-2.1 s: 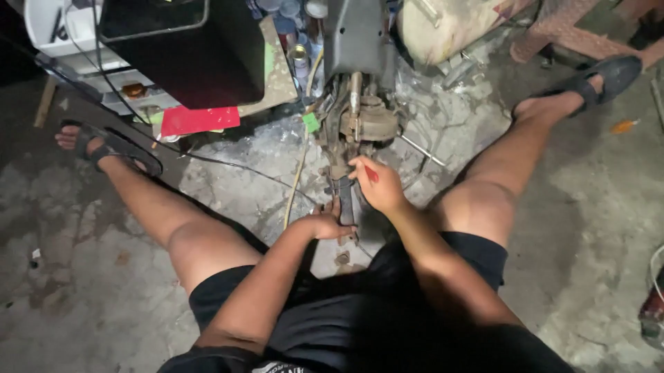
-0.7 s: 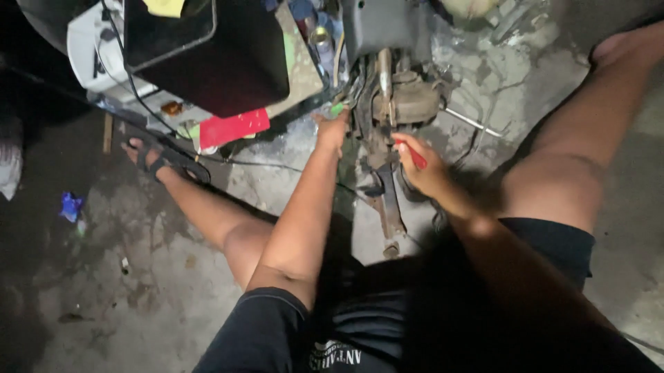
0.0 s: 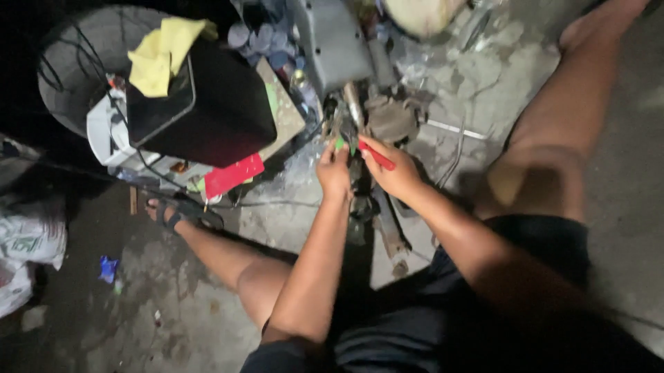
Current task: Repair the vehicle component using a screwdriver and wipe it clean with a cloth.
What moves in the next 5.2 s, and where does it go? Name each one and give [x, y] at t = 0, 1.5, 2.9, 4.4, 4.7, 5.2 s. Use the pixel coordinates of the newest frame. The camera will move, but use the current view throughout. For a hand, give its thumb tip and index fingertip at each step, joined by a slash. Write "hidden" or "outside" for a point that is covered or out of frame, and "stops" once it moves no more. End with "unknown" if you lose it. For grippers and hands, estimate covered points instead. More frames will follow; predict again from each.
red-handled brush: [376, 155] [375, 162] [388, 182] [389, 196] stops
black wiring connector: [361, 207] [361, 207] hidden [361, 221] stops
green wiring connector: [339, 143] [338, 147] [323, 155] stops
left hand: [344, 144]/[335, 139] [343, 149]/[334, 143] [381, 260]/[370, 233] [388, 259]/[354, 222] [431, 320]/[419, 309] [431, 316]/[415, 315]
right hand: [366, 155]/[360, 139] [365, 161]/[356, 148] [379, 184]/[372, 175] [382, 196]/[381, 192] stops

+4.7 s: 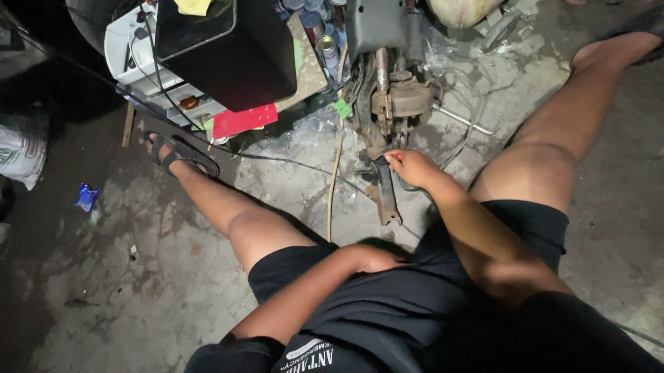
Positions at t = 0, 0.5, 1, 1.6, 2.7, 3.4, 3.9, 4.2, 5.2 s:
red-handled brush: [395, 156] [396, 156] [396, 157] [393, 157] [394, 148] [410, 140] [411, 140] [408, 143] [385, 163]
black wiring connector: [368, 176] [368, 176] [368, 176] [368, 176] [364, 203] [363, 203] [366, 198] [369, 195] [363, 192]
left hand: [418, 268]/[405, 264] [423, 258]/[403, 264] [416, 258]/[394, 264] [411, 236]/[401, 258] [368, 226]/[365, 225] [374, 220]/[365, 220] [375, 209]/[370, 204] [375, 197]/[374, 188] [368, 190]/[373, 185]
right hand: [387, 156]/[386, 155] [388, 156]/[386, 156] [387, 158]/[386, 156] [385, 156]/[385, 157] [383, 146]/[378, 144] [407, 134]/[403, 147] [403, 137]/[407, 147] [403, 140]/[398, 156] [386, 178]/[384, 172]

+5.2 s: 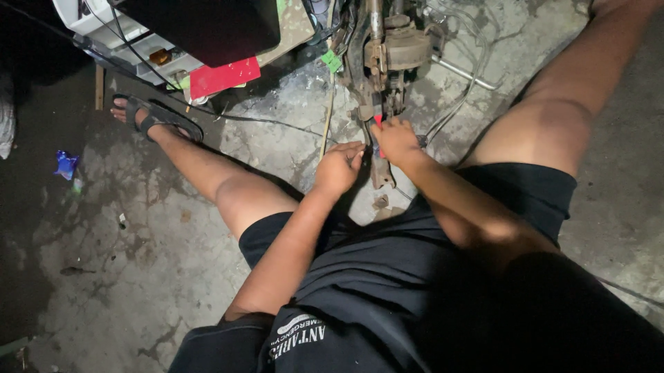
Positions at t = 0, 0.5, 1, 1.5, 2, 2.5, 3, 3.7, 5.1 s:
red-handled brush: [379, 123] [403, 115] [415, 108] [416, 104] [431, 84] [442, 83] [426, 102] [404, 105] [400, 97]
black wiring connector: [355, 155] [356, 152] [380, 121] [392, 105] [394, 105] [391, 112] [388, 138] [363, 156] [361, 159]
left hand: [360, 154]/[366, 148] [364, 148]/[365, 138] [385, 127]/[376, 119] [399, 110]/[398, 103] [404, 109]/[399, 104] [399, 112]/[396, 109] [392, 142]/[395, 129] [379, 184]/[367, 149] [379, 184]/[369, 157]
right hand: [380, 140]/[378, 133] [397, 124]/[396, 111] [401, 113]/[402, 95] [407, 103]/[401, 94] [435, 79]/[421, 84] [440, 74]/[438, 93] [428, 95]/[429, 107] [401, 106]/[401, 109] [392, 94]/[390, 89]

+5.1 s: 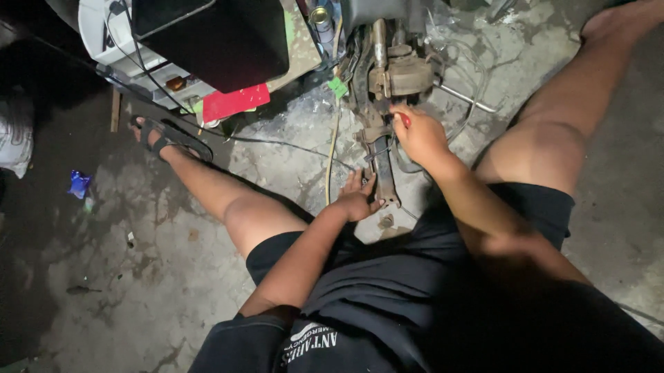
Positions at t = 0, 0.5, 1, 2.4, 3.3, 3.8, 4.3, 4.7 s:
red-handled brush: [403, 119] [402, 121] [401, 125] [380, 158] [385, 135] [378, 143] [378, 154] [382, 143]
black wiring connector: [365, 178] [372, 166] [367, 160] [357, 181] [360, 190] stops
left hand: [384, 202]/[374, 176] [380, 169]/[373, 155] [375, 165]/[366, 150] [362, 190]/[345, 174] [363, 198]/[351, 187] stops
right hand: [395, 116]/[392, 112] [395, 119]/[388, 112] [398, 125]/[390, 113] [379, 149]/[376, 156] [378, 135]/[375, 128] [375, 145]/[370, 137] [371, 158]/[368, 146] [371, 138]/[372, 136]

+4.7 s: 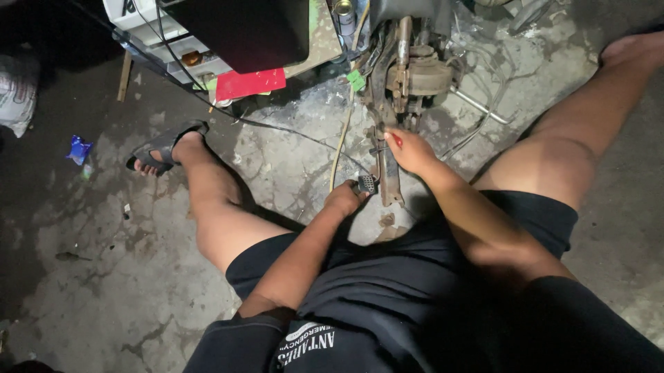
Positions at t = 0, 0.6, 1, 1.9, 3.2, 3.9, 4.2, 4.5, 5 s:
red-handled brush: [395, 140] [412, 137] [435, 129] [457, 130] [432, 142] [412, 142] [397, 150] [403, 143] [402, 133]
black wiring connector: [364, 184] [366, 184] [373, 168] [375, 164] [372, 154] [367, 164] [364, 173] stops
left hand: [366, 193]/[353, 183] [367, 192]/[357, 173] [370, 174]/[366, 164] [383, 163]/[362, 156] [373, 159]/[365, 145] [369, 164]/[361, 164] [363, 180]/[350, 175] [364, 183]/[351, 181] [359, 185]/[348, 191]
right hand: [385, 134]/[385, 132] [403, 130]/[402, 132] [427, 119]/[422, 121] [450, 122]/[441, 126] [429, 141]/[425, 143] [412, 130]/[408, 147] [401, 142]/[397, 153] [393, 143]/[393, 138] [395, 133]/[393, 128]

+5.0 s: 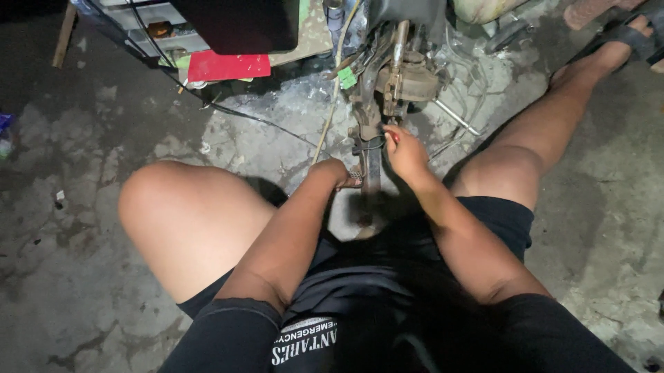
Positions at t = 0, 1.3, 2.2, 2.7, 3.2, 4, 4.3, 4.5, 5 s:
red-handled brush: [393, 136] [388, 128] [391, 138] [386, 136] [389, 137] [407, 143] [409, 144] [411, 143] [411, 80]
black wiring connector: [355, 174] [364, 161] [362, 169] [352, 182] [362, 159] [365, 154] stops
green wiring connector: [347, 78] [347, 78] [347, 78] [347, 78] [347, 78] [347, 78] [346, 76] [354, 76] [383, 74]
left hand: [349, 185]/[337, 190] [369, 153]/[354, 170] [365, 172]/[349, 180] [355, 190]/[339, 185] [369, 156]/[360, 158] [359, 90]/[337, 85] [354, 77]/[338, 75] [350, 71]/[352, 79] [376, 53]/[378, 65]
right hand: [387, 135]/[384, 130] [394, 117]/[378, 129] [394, 131]/[385, 149] [382, 135]/[381, 143] [390, 129]/[387, 146] [411, 137]/[403, 147] [417, 138]/[405, 143] [418, 136]/[405, 151] [417, 86]/[405, 66]

